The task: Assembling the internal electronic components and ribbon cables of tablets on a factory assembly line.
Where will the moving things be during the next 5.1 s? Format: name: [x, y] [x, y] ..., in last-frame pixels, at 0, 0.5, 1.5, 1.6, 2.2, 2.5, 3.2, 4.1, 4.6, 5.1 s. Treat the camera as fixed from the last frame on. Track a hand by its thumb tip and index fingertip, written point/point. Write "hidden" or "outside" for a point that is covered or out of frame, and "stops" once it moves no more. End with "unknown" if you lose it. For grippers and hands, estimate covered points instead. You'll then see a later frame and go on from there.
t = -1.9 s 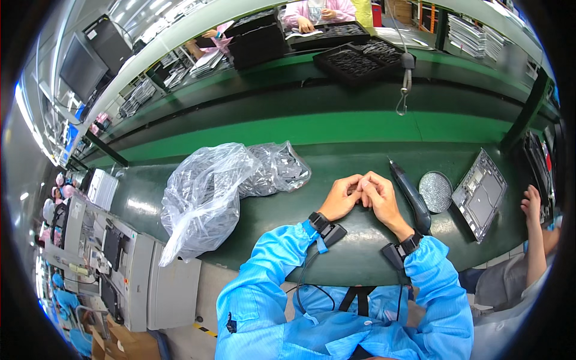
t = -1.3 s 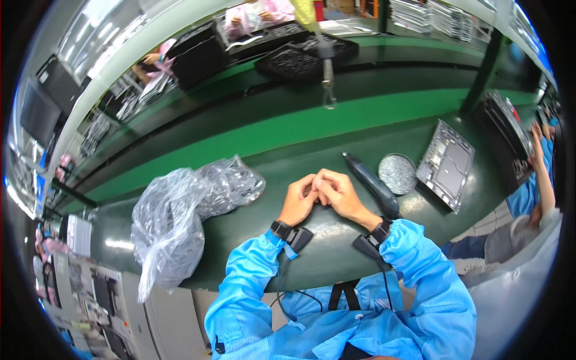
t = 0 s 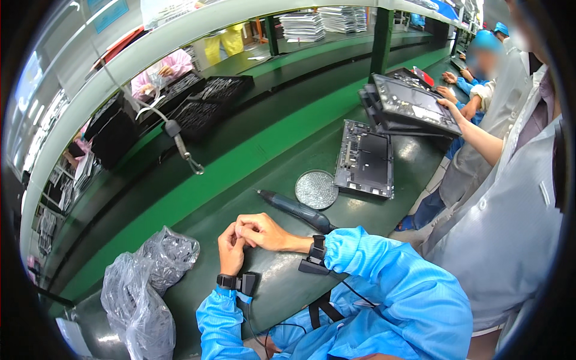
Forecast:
open tablet chassis: [414, 103] [414, 103] [184, 245] [195, 236] [186, 240] [182, 247] [187, 242] [186, 240] [221, 254] [241, 258]
stack of open tablet chassis: [400, 121] [400, 121] [221, 242] [224, 239] [215, 249] [215, 251] [207, 230] stops
left hand: [246, 235]/[249, 228] [244, 232]/[248, 227] [197, 245]/[205, 235] [201, 244]/[209, 234] [184, 241]/[196, 234] [184, 250]/[179, 240] [183, 248]/[185, 249] [174, 247]/[174, 243] [201, 265]/[203, 244] [215, 281]/[213, 257]
right hand: [238, 233]/[243, 239] [243, 236]/[246, 243] [248, 198]/[249, 175] [241, 204]/[246, 185] [241, 241]/[244, 217] [249, 221]/[249, 212] [234, 218]/[243, 220] [228, 219]/[232, 212] [317, 198]/[322, 171] [306, 224]/[305, 208]

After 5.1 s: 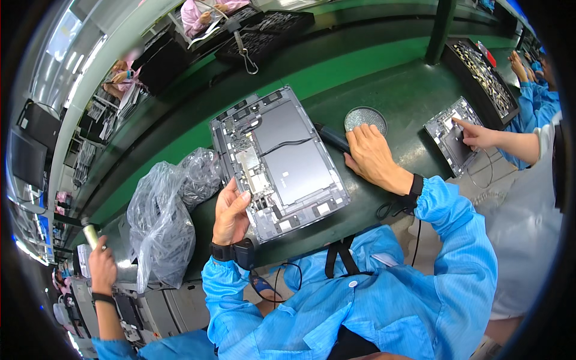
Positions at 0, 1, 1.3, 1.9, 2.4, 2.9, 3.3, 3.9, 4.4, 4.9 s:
open tablet chassis: [282, 163] [341, 199] [341, 188] [339, 185] [347, 171] stops
electric screwdriver: [340, 142] [402, 117] [378, 115] [370, 110] [396, 99] [437, 116] [421, 149] [464, 138] [476, 96] [480, 102]
round dish of screws: [364, 122] [364, 122] [364, 122] [364, 122] [364, 122] [364, 122] [364, 122] [364, 122] [386, 102] [394, 123]
left hand: [249, 196]/[252, 174] [320, 227]/[316, 205] [319, 216]/[315, 198] [315, 213]/[313, 194] [325, 195]/[322, 177] [326, 197]/[313, 174] [342, 188]/[357, 159] [415, 169]/[419, 137] [395, 122]/[373, 87] [389, 144]/[399, 106]
right hand: [351, 160]/[354, 142] [409, 143]/[417, 126] [381, 139]/[392, 121] [364, 139]/[379, 109] [388, 116]/[403, 100] [442, 128]/[439, 113] [427, 167]/[422, 142] [447, 136]/[438, 112] [459, 99]/[461, 85] [464, 105]/[462, 90]

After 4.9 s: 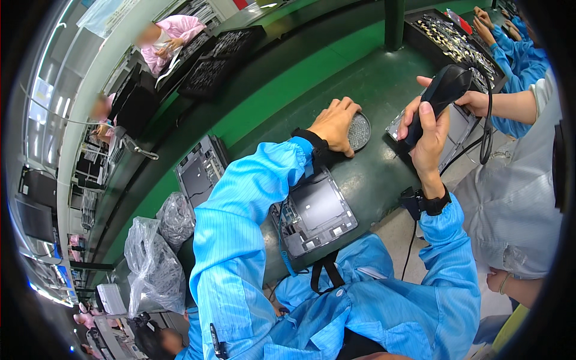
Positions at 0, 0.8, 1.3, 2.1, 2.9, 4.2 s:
electric screwdriver: [436, 101] [387, 113] [374, 108] [363, 106] [345, 102] [294, 149]
left hand: [351, 156]/[357, 110] [206, 260]/[205, 253] [159, 266]/[162, 261] [149, 272]/[150, 269] [126, 268]/[124, 259] [258, 172]/[254, 160]
right hand: [422, 102]/[419, 82] [395, 92]/[382, 78] [376, 84]/[363, 72] [354, 98]/[345, 88] [319, 129]/[321, 119] [289, 181]/[289, 167]

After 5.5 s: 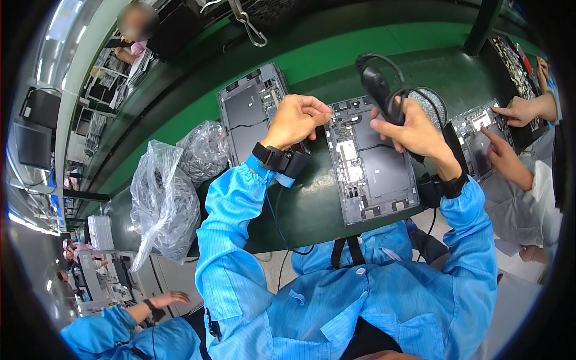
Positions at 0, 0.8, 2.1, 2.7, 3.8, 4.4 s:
electric screwdriver: [385, 101] [391, 100] [395, 99] [419, 97] [426, 95] [428, 95]
left hand: [329, 119]/[329, 117] [329, 122]/[328, 119] [326, 118]/[324, 118] [305, 161]/[335, 143] [334, 147]/[322, 117] [332, 160]/[323, 116]
right hand: [377, 126]/[380, 121] [380, 123]/[388, 119] [384, 124]/[394, 123] [402, 114]/[403, 109] [408, 108]/[409, 104] [409, 107]/[411, 105]

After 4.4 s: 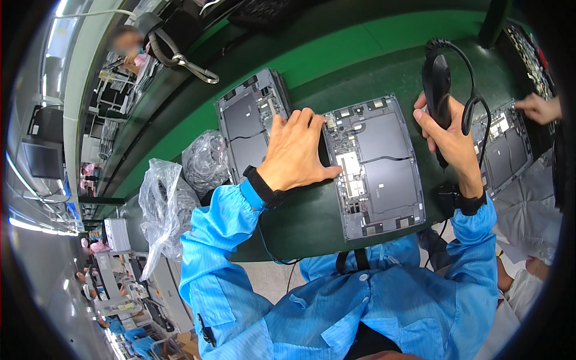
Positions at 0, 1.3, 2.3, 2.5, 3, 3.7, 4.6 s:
electric screwdriver: [438, 99] [424, 85] [422, 80] [426, 77] [434, 87] hidden [433, 133]
left hand: [334, 171]/[323, 124] [334, 153]/[332, 129] [325, 173]/[318, 150] [314, 186]/[308, 170] [315, 199]/[310, 198] [318, 199]/[313, 200] [322, 204]/[318, 204]
right hand: [417, 114]/[419, 111] [349, 138]/[349, 131] [386, 165]/[386, 159] [349, 184]/[344, 180] [332, 192]/[338, 184] [348, 167]/[348, 163] [347, 153]/[350, 157]

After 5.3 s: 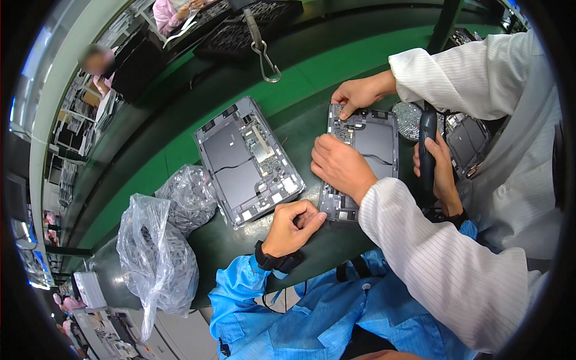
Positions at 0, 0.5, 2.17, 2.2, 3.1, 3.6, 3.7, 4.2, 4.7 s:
electric screwdriver: [428, 148] [436, 165] [445, 183] stops
left hand: [325, 218]/[318, 222] [318, 210]/[312, 221] [295, 213]/[301, 207] [295, 213]/[301, 209] [299, 215]/[304, 217] [302, 216]/[305, 216] [298, 214]/[304, 212] [293, 218]/[299, 189] [290, 196]/[294, 174]
right hand: [330, 156]/[333, 155] [361, 232]/[357, 234] [379, 176]/[383, 166] [377, 177]/[381, 167] [367, 187]/[368, 181] [368, 187]/[370, 185] [367, 188]/[369, 185] [371, 185]/[370, 180] [373, 181]/[370, 175]

